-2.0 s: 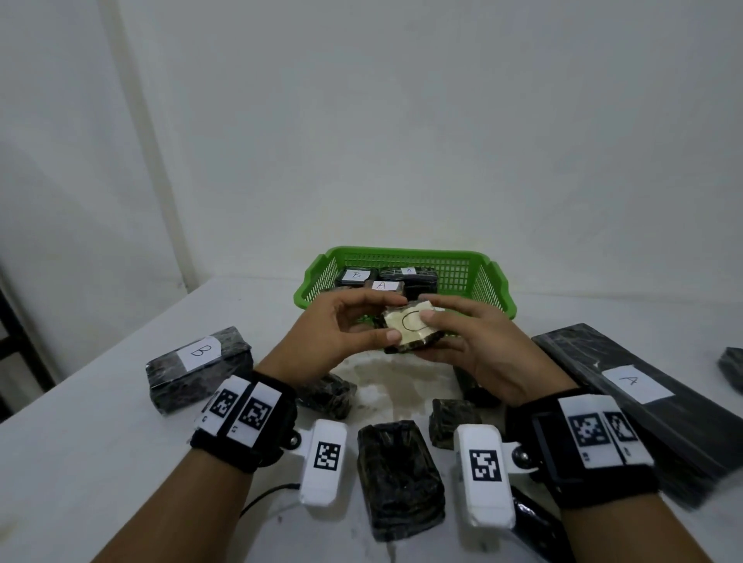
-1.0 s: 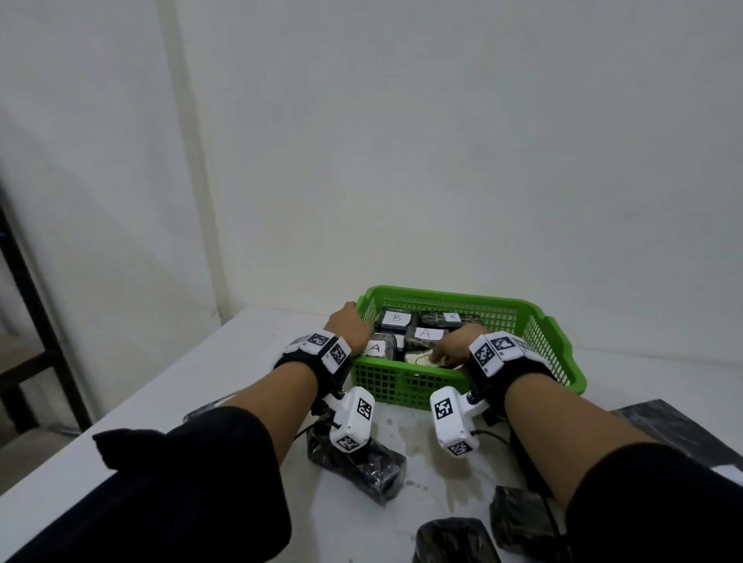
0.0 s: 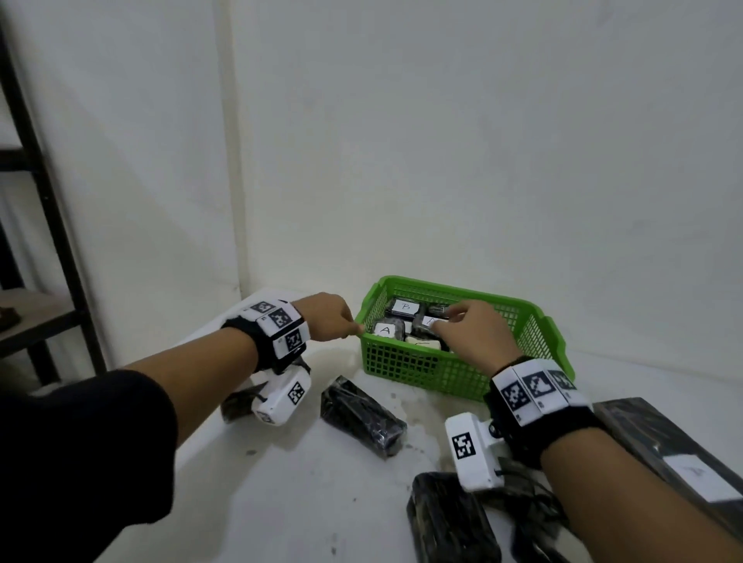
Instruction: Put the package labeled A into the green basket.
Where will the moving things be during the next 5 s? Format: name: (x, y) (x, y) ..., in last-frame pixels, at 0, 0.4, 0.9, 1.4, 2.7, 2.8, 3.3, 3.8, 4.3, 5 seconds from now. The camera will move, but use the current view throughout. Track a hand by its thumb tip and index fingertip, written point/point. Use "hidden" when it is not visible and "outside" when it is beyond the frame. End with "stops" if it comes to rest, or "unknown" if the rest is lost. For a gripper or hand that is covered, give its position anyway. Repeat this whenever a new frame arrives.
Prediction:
oblong black package labeled A: (363, 417) (364, 414) (366, 375) (458, 364) (459, 373) (458, 373) (468, 371) (458, 370) (464, 379) (464, 372)
left hand: (366, 324)/(345, 334) (343, 424)/(361, 380) (355, 389)/(366, 365) (429, 356)/(429, 339) (437, 380)/(444, 349) (435, 383)/(440, 349) (448, 391)/(449, 354) (439, 365)/(444, 345) (446, 377)/(451, 352) (447, 388)/(448, 347)
right hand: (432, 319)/(441, 315) (367, 426)/(384, 394) (380, 408)/(384, 376) (469, 373)/(478, 350) (475, 393)/(487, 367) (470, 400)/(486, 363) (492, 382)/(493, 356) (494, 392)/(495, 356) (485, 392)/(491, 365) (493, 389)/(496, 368)

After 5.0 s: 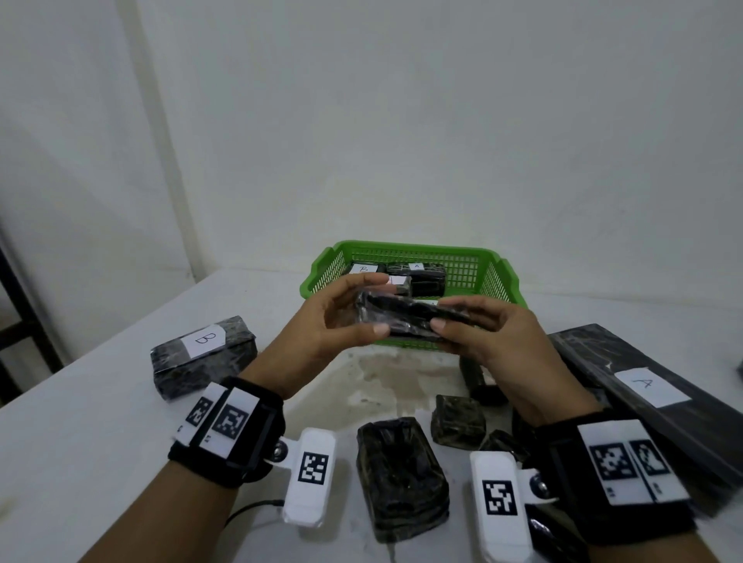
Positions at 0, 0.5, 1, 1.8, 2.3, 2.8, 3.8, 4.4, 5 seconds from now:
oblong black package labeled A: (412, 317) (410, 322) (411, 321) (403, 320) (402, 329) (403, 316) (396, 326) (393, 332) (396, 318)
left hand: (385, 329)/(387, 289) (380, 321)/(386, 298) (384, 331)/(380, 293) (372, 316)/(380, 312) (371, 338)/(380, 309) (381, 343)/(382, 303) (392, 332)/(408, 309) (401, 344)/(398, 296) (384, 316)/(380, 269)
right hand: (436, 325)/(439, 305) (423, 334)/(430, 308) (428, 337)/(436, 302) (433, 323)/(441, 296) (432, 322)/(434, 285) (427, 324)/(397, 328) (407, 336)/(404, 307) (400, 347)/(412, 291) (401, 336)/(414, 284)

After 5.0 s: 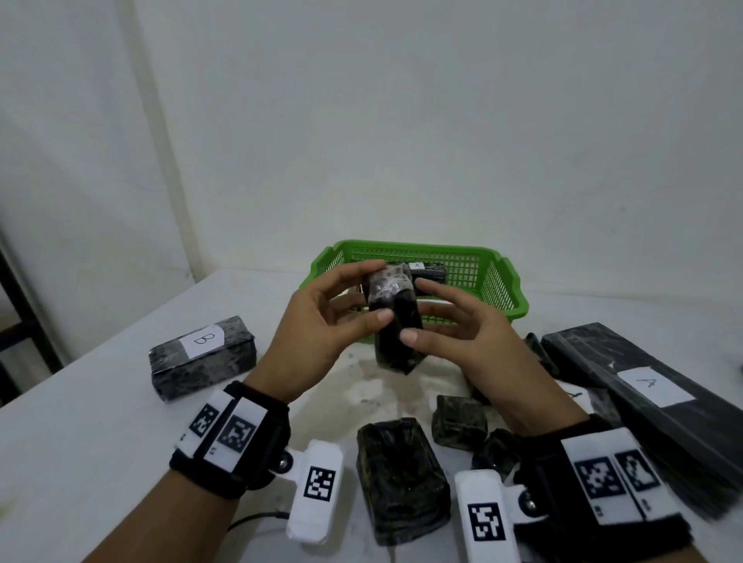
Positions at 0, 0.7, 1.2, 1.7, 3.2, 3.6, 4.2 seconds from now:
oblong black package labeled A: (396, 317) (406, 330) (393, 326) (434, 316) (376, 250) stops
left hand: (384, 315)/(380, 267) (393, 337)/(396, 291) (386, 361)/(393, 288) (400, 323)/(407, 312) (336, 251)/(333, 260) unknown
right hand: (401, 336)/(414, 283) (407, 335)/(420, 280) (406, 360)/(412, 288) (456, 305)/(468, 296) (393, 233)/(395, 239) (386, 252)/(400, 247) (392, 229)/(407, 235)

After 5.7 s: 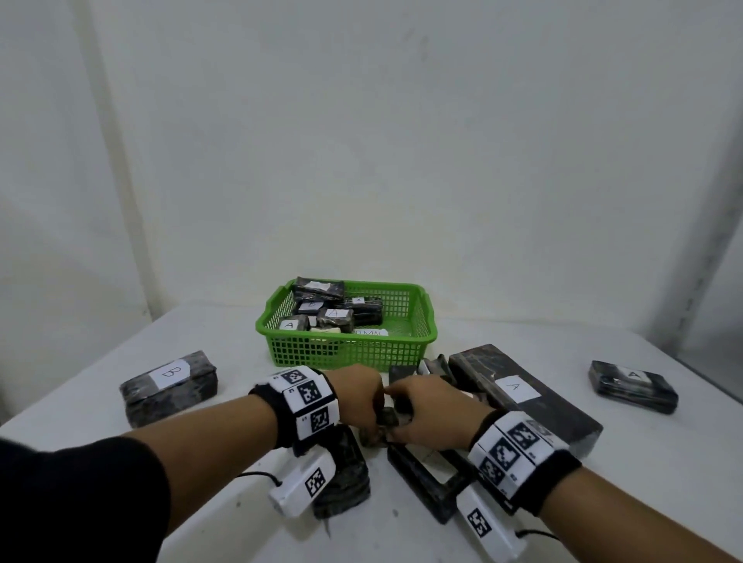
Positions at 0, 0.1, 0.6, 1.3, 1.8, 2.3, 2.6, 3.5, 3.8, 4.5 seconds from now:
small square dark package labeled A: (382, 423) (381, 415) (366, 349) (344, 334) (337, 342) (338, 345) (334, 347) (338, 356) stops
left hand: (373, 438)/(367, 421) (373, 430)/(367, 416) (362, 369)/(373, 331) (349, 347)/(354, 323) (341, 351)/(345, 327) (343, 365)/(345, 323) (340, 365)/(340, 325) (342, 370)/(343, 334) stops
right hand: (388, 432)/(388, 400) (384, 429)/(387, 405) (371, 350)/(375, 334) (354, 338)/(352, 329) (351, 345)/(348, 330) (354, 352)/(353, 325) (352, 355)/(347, 334) (350, 357)/(351, 338) (346, 353)/(351, 335) (346, 363)/(349, 337)

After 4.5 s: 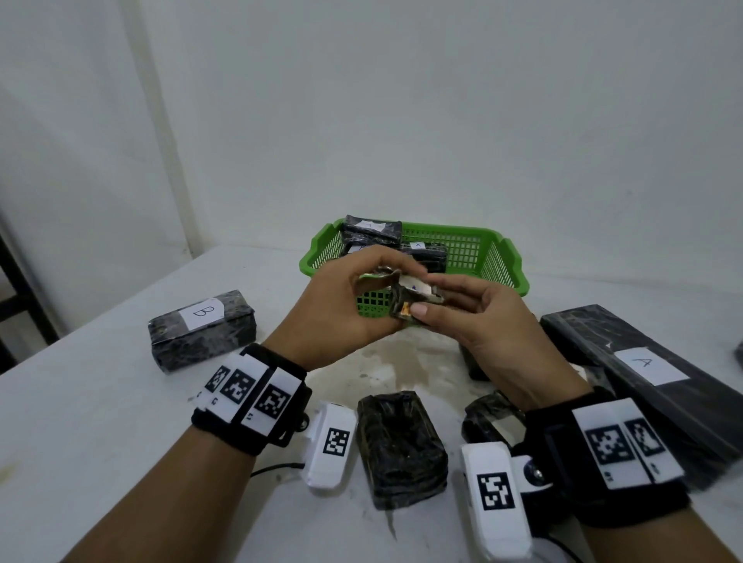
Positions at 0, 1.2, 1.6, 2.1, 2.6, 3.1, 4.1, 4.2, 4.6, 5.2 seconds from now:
small square dark package labeled A: (414, 298) (419, 304) (418, 295) (414, 300) (423, 294) (419, 305) (423, 310) (426, 308) (433, 313) (435, 251)
left hand: (412, 318)/(414, 276) (424, 315)/(433, 265) (418, 310)/(406, 275) (413, 313)/(406, 284) (414, 321)/(415, 266) (416, 321)/(421, 279) (420, 324)/(426, 281) (421, 337)/(428, 277) (418, 327)/(426, 281) (339, 238)/(320, 225)
right hand: (421, 312)/(421, 278) (423, 308)/(438, 279) (431, 295)/(412, 293) (427, 308)/(416, 289) (434, 305)/(429, 281) (429, 303)/(416, 290) (437, 304)/(435, 288) (437, 306)/(434, 291) (441, 304)/(428, 298) (438, 248)/(445, 251)

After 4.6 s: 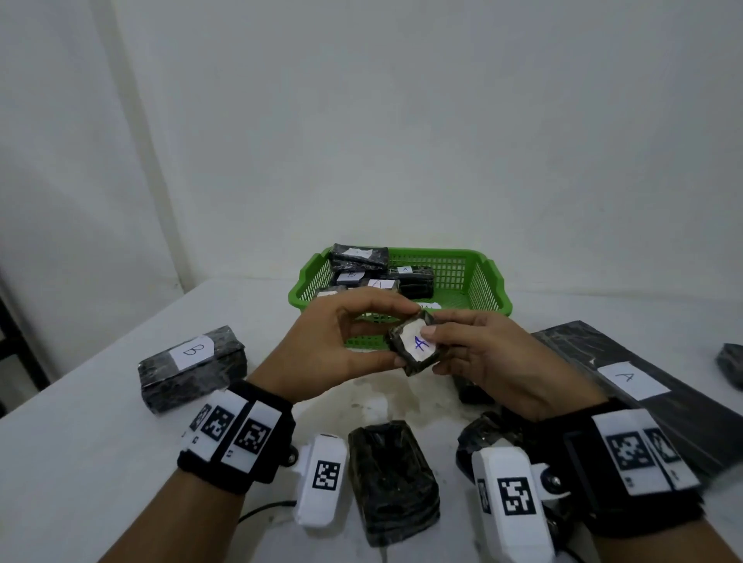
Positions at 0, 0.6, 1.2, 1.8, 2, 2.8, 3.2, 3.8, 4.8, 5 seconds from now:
small square dark package labeled A: (417, 342) (418, 278) (403, 303) (395, 319) (391, 320) (404, 308) (403, 311) (389, 325) (397, 309) (399, 306)
left hand: (402, 358)/(408, 312) (326, 269)/(307, 256) (313, 282)/(307, 279) stops
right hand: (424, 333)/(412, 327) (421, 275)/(428, 278) (402, 312)/(413, 318) (402, 314)/(383, 317) (396, 313)/(382, 318) (401, 312)/(411, 321) (405, 314)/(404, 315) (382, 311)/(395, 317) (386, 312)/(397, 315) (390, 311)/(403, 315)

